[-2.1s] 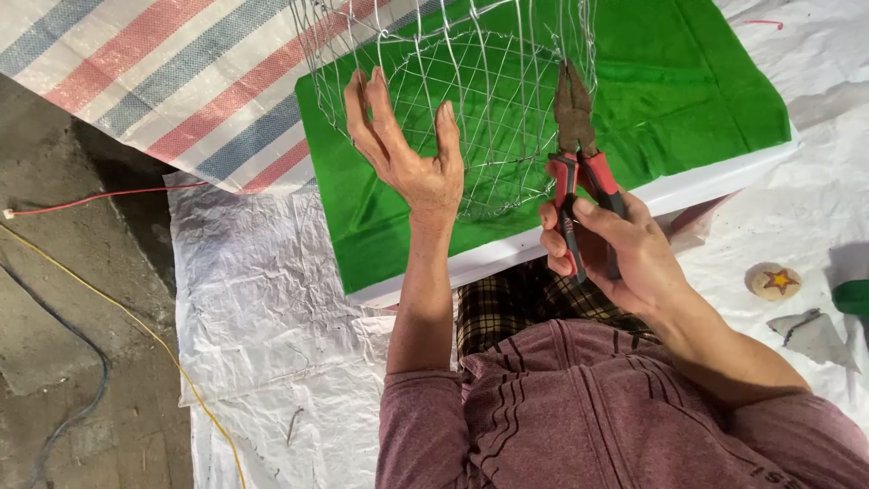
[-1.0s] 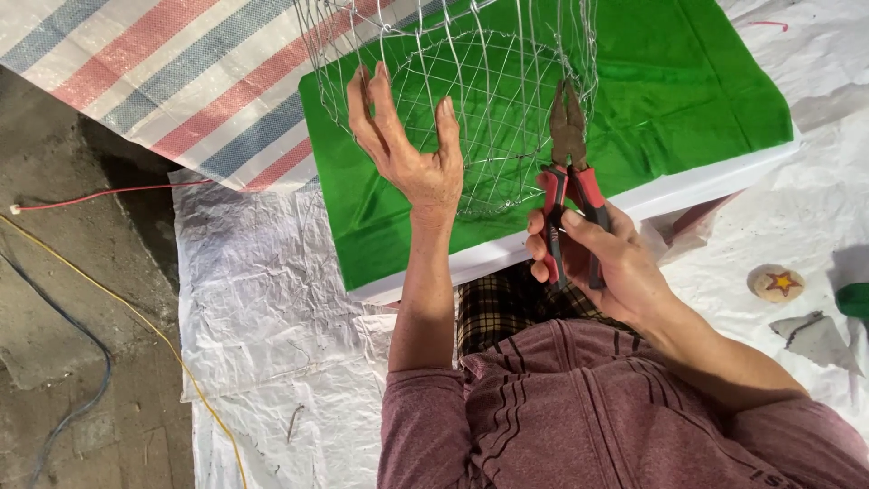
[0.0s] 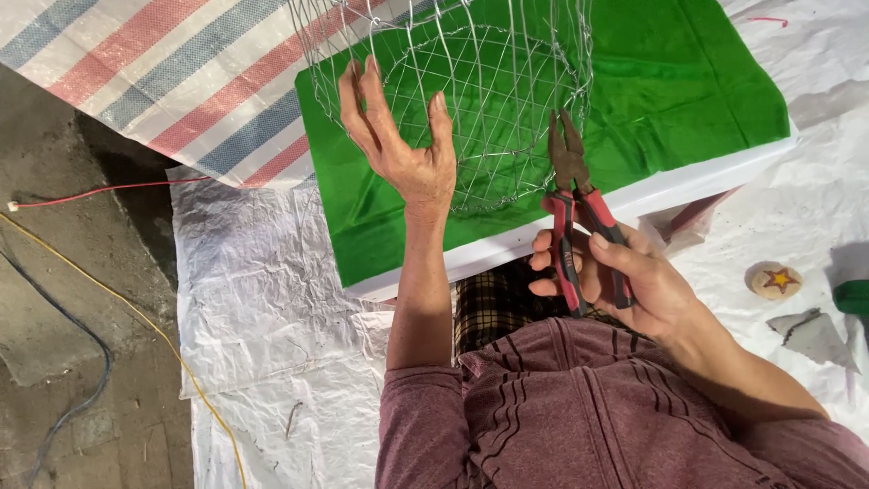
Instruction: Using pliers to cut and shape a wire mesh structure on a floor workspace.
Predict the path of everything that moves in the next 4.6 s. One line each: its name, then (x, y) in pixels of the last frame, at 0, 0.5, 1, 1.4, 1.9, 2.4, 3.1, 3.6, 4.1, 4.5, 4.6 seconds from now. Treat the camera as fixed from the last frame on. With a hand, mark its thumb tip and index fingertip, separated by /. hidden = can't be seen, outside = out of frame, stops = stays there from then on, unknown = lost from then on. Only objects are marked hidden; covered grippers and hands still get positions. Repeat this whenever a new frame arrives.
red and black handled pliers: (574, 190) (554, 185) (555, 171) (556, 144) (554, 126) (560, 107) (562, 108) (572, 79) (575, 83) (576, 148) (577, 150)
right hand: (589, 243)/(550, 206) (576, 235)/(530, 202) (573, 223)/(533, 187) (572, 202)/(531, 163) (580, 185)/(528, 146) (599, 158)/(531, 130) (585, 168)/(550, 149) (622, 140)/(556, 114) (615, 138)/(571, 128) (606, 199)/(568, 177) (608, 202)/(566, 176)

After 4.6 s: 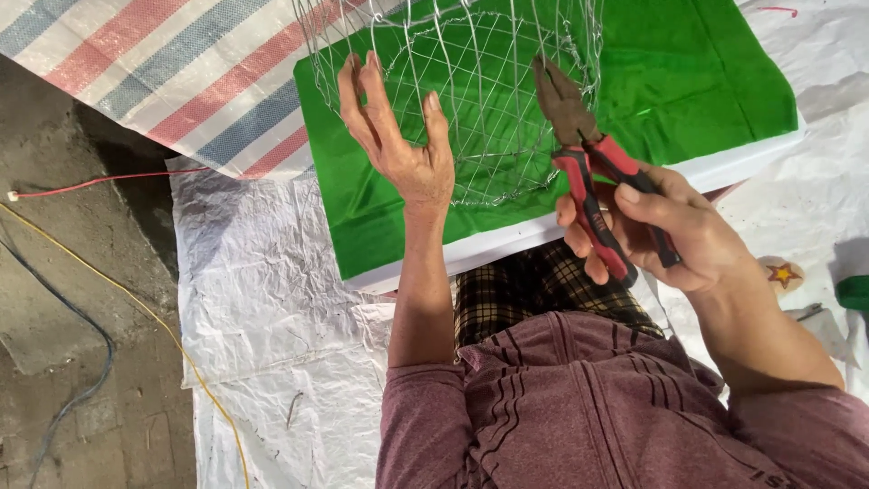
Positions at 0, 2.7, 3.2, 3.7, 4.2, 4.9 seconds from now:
red and black handled pliers: (585, 144) (671, 35) (671, 31) (692, 69) (654, 93) (697, 91)
wire mesh basket: (459, 75) (477, 82) (482, 89) (481, 99) (471, 82) (512, 81)
left hand: (427, 91)/(371, 63) (262, 43)/(248, 34) (292, 18)/(331, 11) (336, 129)/(312, 99) (470, 177)/(407, 160) (514, 189)/(450, 165)
right hand: (616, 198)/(573, 171) outside/(736, 2) (623, 82)/(635, 36) (647, 110)/(662, 66) (632, 118)/(633, 109) (671, 128)/(682, 98)

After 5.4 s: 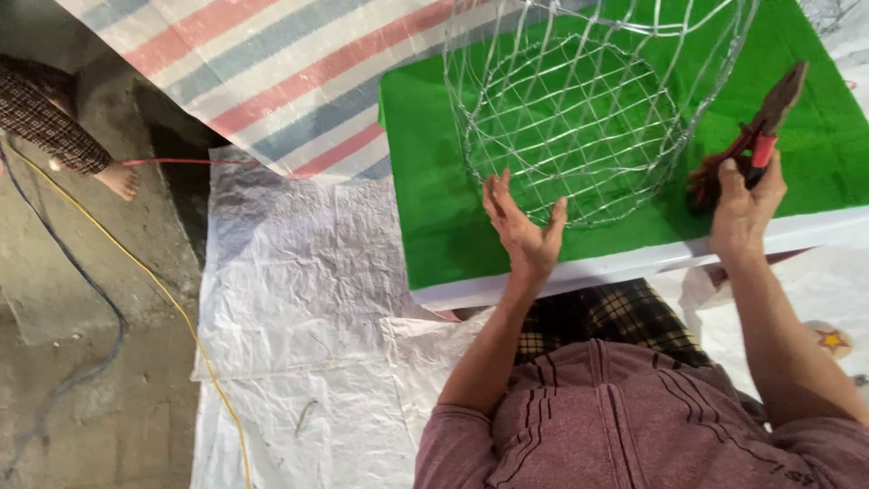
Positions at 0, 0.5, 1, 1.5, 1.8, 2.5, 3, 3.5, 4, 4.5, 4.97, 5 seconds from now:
red and black handled pliers: (758, 133) (747, 139) (693, 169) (688, 150) (679, 155) (694, 159) (739, 86) (746, 48) (699, 76) (716, 63) (671, 86) (684, 74)
wire mesh basket: (587, 102) (551, 90) (536, 90) (543, 91) (542, 93) (564, 86) (559, 81) (555, 83) (549, 81) (544, 94) (545, 85) (545, 84)
left hand: (563, 199)/(498, 174) (532, 197)/(478, 168) (536, 194)/(461, 177) (612, 165)/(566, 131) (612, 165)/(566, 131) (599, 100)/(548, 67) (568, 40)/(555, 8) (559, 42)/(552, 25) (549, 41)/(543, 23) (540, 45)/(536, 33) (544, 40)/(539, 25) (544, 40)/(539, 24)
right hand: (723, 165)/(740, 132) (717, 183)/(725, 151) (720, 221)/(695, 200) (723, 193)/(706, 156) (719, 188)/(707, 142) (732, 192)/(722, 139) (737, 135)/(744, 83) (717, 96)/(740, 33) (693, 114)/(703, 64) (683, 124)/(689, 85) (678, 128)/(678, 96) (685, 120)/(691, 79)

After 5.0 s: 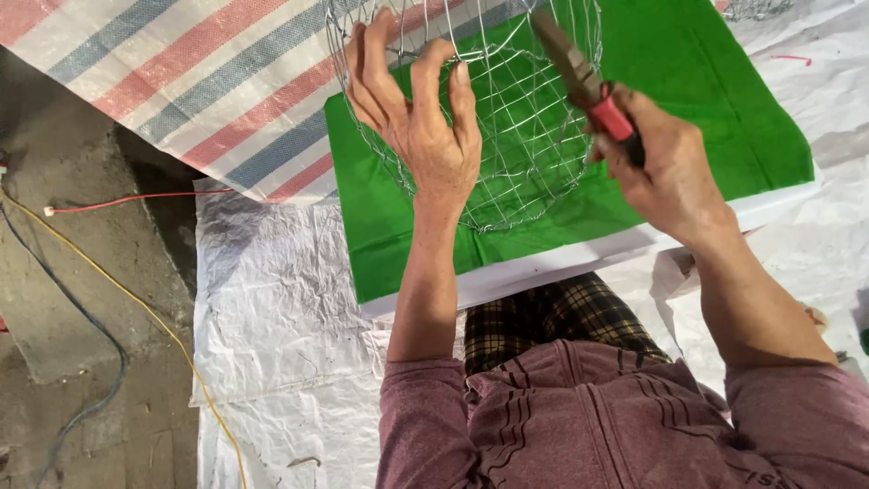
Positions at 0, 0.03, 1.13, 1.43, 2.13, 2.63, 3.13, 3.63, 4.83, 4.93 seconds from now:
red and black handled pliers: (595, 98) (604, 86) (586, 101) (590, 114) (583, 137) (563, 141) (559, 138) (556, 140) (551, 128) (552, 152)
right hand: (605, 136)/(602, 106) (611, 129)/(611, 90) (601, 136)/(599, 104) (591, 157)/(588, 137) (599, 191)/(569, 155) (580, 191)/(552, 161) (559, 192)/(544, 156) (565, 197)/(527, 162) (577, 175)/(526, 142) (572, 193)/(533, 165)

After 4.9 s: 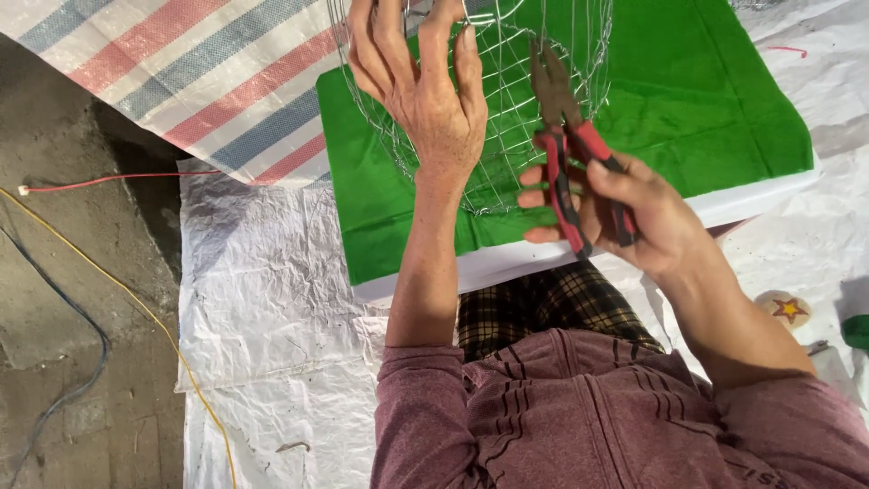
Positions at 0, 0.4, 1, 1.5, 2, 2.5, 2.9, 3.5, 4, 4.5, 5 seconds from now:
red and black handled pliers: (566, 129) (572, 146) (582, 171) (571, 154) (577, 152) (590, 151) (594, 159) (594, 204) (619, 146) (611, 125) (604, 117)
right hand: (587, 172)/(544, 143) (581, 196)/(553, 160) (602, 215)/(575, 192) (595, 196)/(559, 170) (598, 197)/(553, 169) (627, 187)/(578, 169) (633, 190)/(585, 180) (612, 240)/(597, 235) (639, 179)/(642, 168) (637, 157)/(620, 116) (640, 139)/(611, 89)

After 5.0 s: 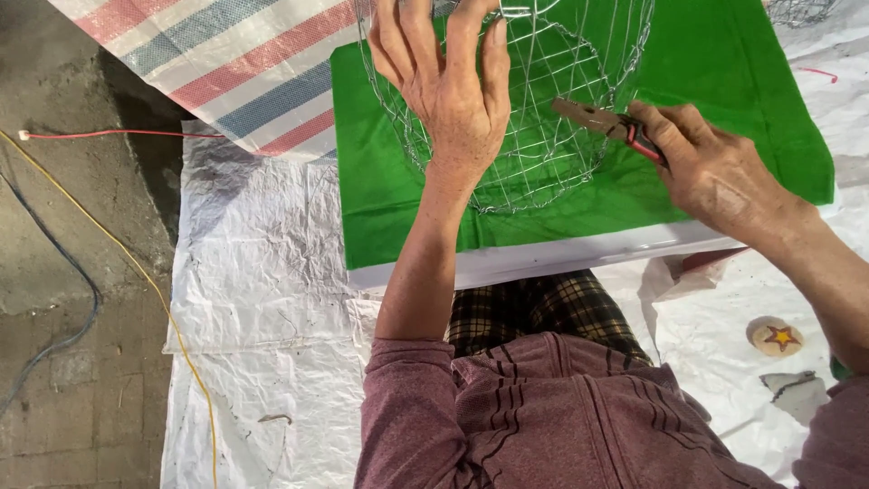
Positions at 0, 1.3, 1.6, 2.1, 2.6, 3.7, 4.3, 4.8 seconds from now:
red and black handled pliers: (625, 129) (635, 110) (635, 112) (643, 95) (640, 103) (639, 89) (633, 85) (639, 68)
right hand: (658, 154)/(636, 102) (667, 141)/(659, 98) (664, 148)/(658, 116) (687, 116)/(663, 60) (672, 138)/(663, 106) (685, 117)/(657, 79) (686, 119)/(648, 67) (698, 89)/(667, 37)

